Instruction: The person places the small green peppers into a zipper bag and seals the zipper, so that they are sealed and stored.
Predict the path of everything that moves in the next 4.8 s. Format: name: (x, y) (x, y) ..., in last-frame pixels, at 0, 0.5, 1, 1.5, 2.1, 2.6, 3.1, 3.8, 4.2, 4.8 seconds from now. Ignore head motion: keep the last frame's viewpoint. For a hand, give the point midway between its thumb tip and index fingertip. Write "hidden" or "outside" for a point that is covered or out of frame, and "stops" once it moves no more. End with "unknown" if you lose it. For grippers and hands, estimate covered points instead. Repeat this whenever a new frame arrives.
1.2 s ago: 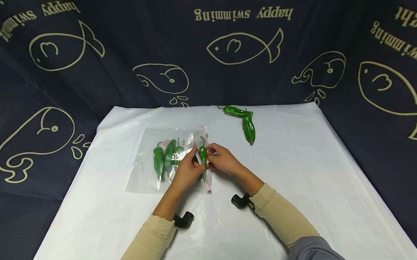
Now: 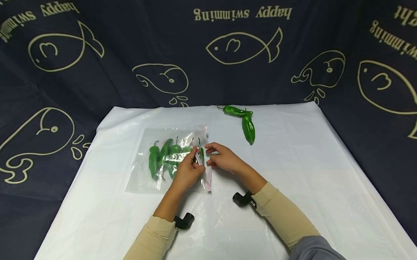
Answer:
small green pepper: (248, 129) (248, 129) (248, 129) (249, 129) (248, 130) (246, 130) (247, 131) (241, 132) (235, 135) (223, 146)
right hand: (208, 153) (225, 141) (243, 125) (251, 120) (249, 120) (246, 119) (247, 120) (241, 121) (235, 125) (222, 136)

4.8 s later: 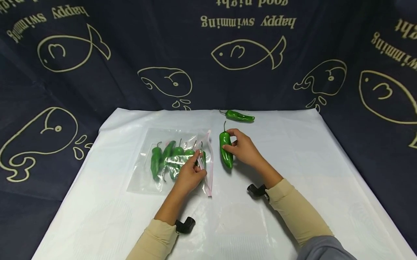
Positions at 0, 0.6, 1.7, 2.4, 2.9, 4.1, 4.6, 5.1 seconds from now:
small green pepper: (226, 149) (216, 163) (212, 165) (212, 166) (209, 166) (209, 169) (209, 168) (206, 163)
right hand: (225, 140) (213, 153) (211, 155) (212, 155) (208, 156) stops

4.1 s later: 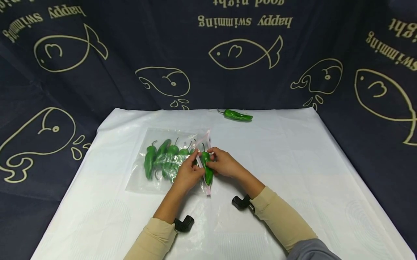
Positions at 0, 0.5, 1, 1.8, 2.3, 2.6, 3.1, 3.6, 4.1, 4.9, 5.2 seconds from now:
small green pepper: (207, 168) (207, 167) (204, 162) (201, 158) stops
right hand: (207, 158) (207, 157) (206, 156) (206, 152) (206, 153) (213, 147) (224, 133) (230, 121) (234, 114) (231, 116) (231, 117)

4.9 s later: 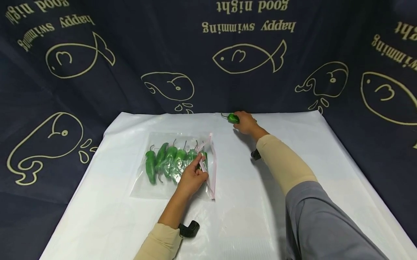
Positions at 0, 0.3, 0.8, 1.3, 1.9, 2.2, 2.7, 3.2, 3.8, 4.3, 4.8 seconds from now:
small green pepper: (235, 119) (234, 120) (233, 123) (232, 123) (233, 133) (232, 136) (229, 144) (223, 156) (219, 166) (215, 164) (212, 163)
right hand: (235, 119) (235, 120) (234, 122) (231, 122) (230, 125) (230, 126) (230, 133) (223, 146) (215, 156) (212, 153) (211, 153)

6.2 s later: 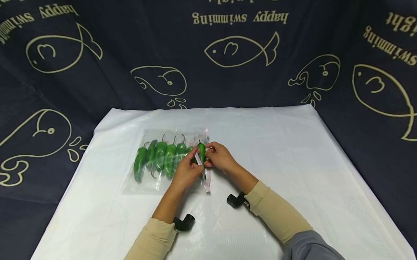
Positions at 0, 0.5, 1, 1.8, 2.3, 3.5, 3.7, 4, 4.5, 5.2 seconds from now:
left hand: (199, 158) (199, 155) (202, 157) (202, 151) (208, 156) (205, 129) stops
right hand: (205, 151) (206, 150) (209, 150) (218, 143) (218, 139) (216, 133) (215, 132) (215, 132) (213, 133) (209, 134)

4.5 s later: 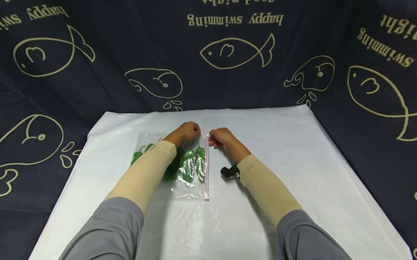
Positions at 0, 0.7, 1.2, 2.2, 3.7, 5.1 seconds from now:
right hand: (210, 135) (206, 136) (207, 136) (207, 139) (207, 150) (207, 161)

